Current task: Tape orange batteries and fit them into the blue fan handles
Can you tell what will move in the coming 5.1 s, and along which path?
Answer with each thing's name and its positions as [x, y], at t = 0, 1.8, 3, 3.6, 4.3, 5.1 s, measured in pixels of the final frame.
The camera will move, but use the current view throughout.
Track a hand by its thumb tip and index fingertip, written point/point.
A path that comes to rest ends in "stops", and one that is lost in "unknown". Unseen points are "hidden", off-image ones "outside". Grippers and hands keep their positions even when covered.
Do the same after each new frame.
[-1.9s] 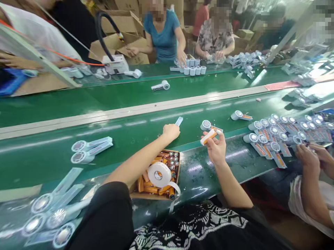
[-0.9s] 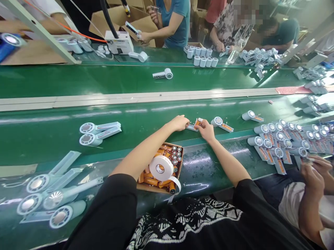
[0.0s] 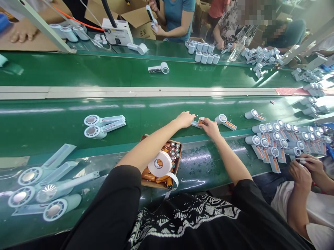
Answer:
white tape roll: [159, 163] outside [140, 178] [145, 179] [147, 169] [155, 163]
light blue fan shell: [193, 123] [225, 117] stops
orange battery: [201, 123] [231, 120] stops
orange battery: hidden hidden [164, 160] [163, 165] [163, 156] [182, 156]
left hand: [191, 120]/[192, 120] [92, 212]/[83, 196] [129, 188]/[142, 180] [135, 188]/[147, 181] [141, 180]/[151, 169] [151, 175]/[156, 163]
right hand: [199, 124]/[199, 122] [148, 191]/[147, 183] [164, 162]/[164, 150] [165, 163]/[159, 161] [158, 163]/[159, 150] [180, 168]/[179, 139]

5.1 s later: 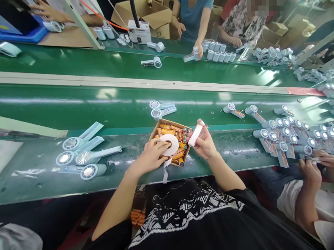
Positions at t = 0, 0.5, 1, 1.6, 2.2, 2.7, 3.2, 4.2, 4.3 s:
light blue fan shell: [162, 112] [162, 112] [162, 112] [162, 112] [179, 117] [181, 115] [183, 115] [188, 116] [188, 116]
orange battery: [196, 135] [207, 116] [194, 138] [199, 130] [187, 92] [184, 102] [187, 109] [194, 118] [194, 118]
left hand: [165, 155]/[170, 145] [186, 124]/[188, 122] [180, 142]/[192, 143] [171, 126]/[179, 135] [173, 117]/[175, 120] [176, 118]/[177, 118] [180, 116]/[181, 117] [165, 151]/[168, 146] [163, 155]/[167, 148]
right hand: [195, 141]/[193, 122] [199, 137]/[198, 124] [191, 153]/[192, 147] [201, 147]/[203, 138] [190, 107]/[192, 101] [190, 116]/[192, 110] [192, 119]/[191, 114] [201, 119]/[198, 116] [202, 123]/[199, 122]

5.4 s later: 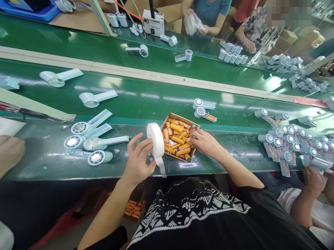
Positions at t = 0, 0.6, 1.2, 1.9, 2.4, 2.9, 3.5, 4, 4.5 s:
white tape roll: [156, 142] [167, 147] [178, 154] [181, 151] [180, 144] [181, 148] [190, 157] [180, 140] [180, 140]
light blue fan shell: [203, 104] [203, 104] [203, 104] [203, 104] [203, 104] [203, 104] [203, 104] [203, 104] [221, 97]
orange battery: hidden [194, 139] [196, 150] [197, 149] [196, 137] [196, 141] [226, 122] [277, 127] [260, 122]
left hand: [155, 152]/[157, 145] [158, 153]/[169, 150] [168, 160]/[177, 160] [170, 156]/[180, 158] [173, 152]/[183, 150] [174, 152]/[180, 153] [183, 159]/[193, 155] [209, 111]/[216, 108] [195, 103]/[205, 105]
right hand: [193, 145]/[189, 141] [197, 140]/[201, 126] [190, 146]/[190, 149] [195, 151]/[186, 143] [191, 137]/[191, 126] [190, 147]/[187, 136] [225, 119]/[226, 114] [254, 129]/[247, 123] [249, 129]/[244, 124]

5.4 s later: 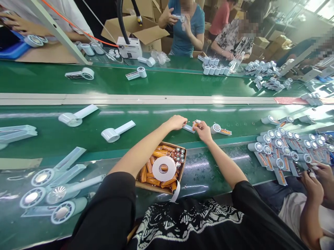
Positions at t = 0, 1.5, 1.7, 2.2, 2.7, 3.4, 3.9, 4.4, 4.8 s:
white tape roll: [164, 169] [153, 177] [145, 181] [132, 192] [130, 193] [138, 185] [144, 184] [143, 182] [146, 180]
light blue fan shell: [185, 126] [180, 152] stops
orange battery: [195, 126] [188, 154] stops
orange battery: hidden hidden hidden hidden [162, 182] [158, 175] [166, 174] [164, 171] [166, 170]
left hand: [183, 126]/[184, 126] [157, 190]/[160, 179] [149, 194]/[150, 184] [127, 210]/[137, 198] [135, 200]/[135, 197] [141, 194]/[145, 187] [142, 194]/[152, 187] [143, 191]/[151, 186] [145, 190]/[155, 183]
right hand: [194, 127]/[195, 122] [166, 198]/[168, 186] [160, 205]/[167, 204] [168, 163]/[169, 161] [153, 200]/[159, 179] [157, 187]/[153, 170] [160, 185]/[166, 183] [159, 184]/[160, 175] [160, 182]/[159, 173]

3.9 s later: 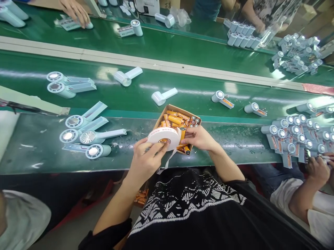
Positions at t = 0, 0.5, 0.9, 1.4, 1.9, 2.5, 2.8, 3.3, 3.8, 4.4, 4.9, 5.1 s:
white tape roll: [164, 139] [163, 137] [165, 137] [165, 136] [173, 130] [179, 133] [179, 133] [179, 133] [179, 133] [179, 131] [157, 130] [90, 120]
light blue fan shell: [163, 96] [163, 96] [163, 96] [163, 96] [163, 96] [191, 98] [197, 96] [197, 97] [200, 98] [201, 97] [209, 102] [209, 102]
orange battery: [183, 135] [182, 132] [184, 132] [190, 127] [246, 90] [227, 104] [225, 99] [205, 98] [202, 103] [206, 104] [213, 107] [213, 107]
left hand: [161, 147]/[171, 142] [163, 144]/[170, 141] [164, 145]/[173, 141] [176, 142]/[172, 134] [176, 141]/[178, 134] [183, 105]/[184, 105] [188, 101]/[188, 104] [193, 100]/[192, 101] [198, 96]/[198, 97] [174, 142]/[181, 135] [153, 141]/[162, 134] [113, 134]/[104, 120]
right hand: [177, 143]/[182, 143] [178, 141]/[177, 135] [178, 140]/[176, 135] [182, 131]/[185, 125] [231, 97]/[228, 90] [224, 107]/[223, 100] [222, 105]/[218, 95] [200, 103]/[201, 96] [200, 107]/[198, 102] [201, 105]/[200, 103] [174, 162]/[175, 163] [168, 176]/[170, 170]

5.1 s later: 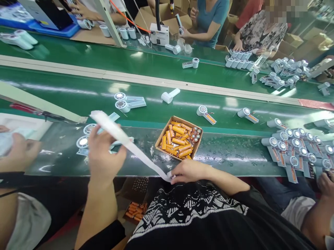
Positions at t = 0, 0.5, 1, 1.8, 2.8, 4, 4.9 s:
white tape roll: [111, 128] [158, 144] [168, 144] [176, 138] [177, 138] [182, 142] [182, 142]
light blue fan shell: [170, 96] [170, 96] [170, 96] [170, 96] [170, 96] [204, 106] [206, 107]
orange battery: hidden [187, 132] [185, 137] hidden [212, 132] [217, 109] [208, 114]
left hand: [125, 140]/[122, 128] [155, 153]/[163, 147] [159, 154]/[172, 146] [174, 145]/[181, 140] [176, 148]/[180, 139] [193, 115]/[195, 115] [202, 108]/[202, 109]
right hand: [170, 183]/[172, 178] [184, 128]/[180, 128] [186, 140]/[185, 143] unknown

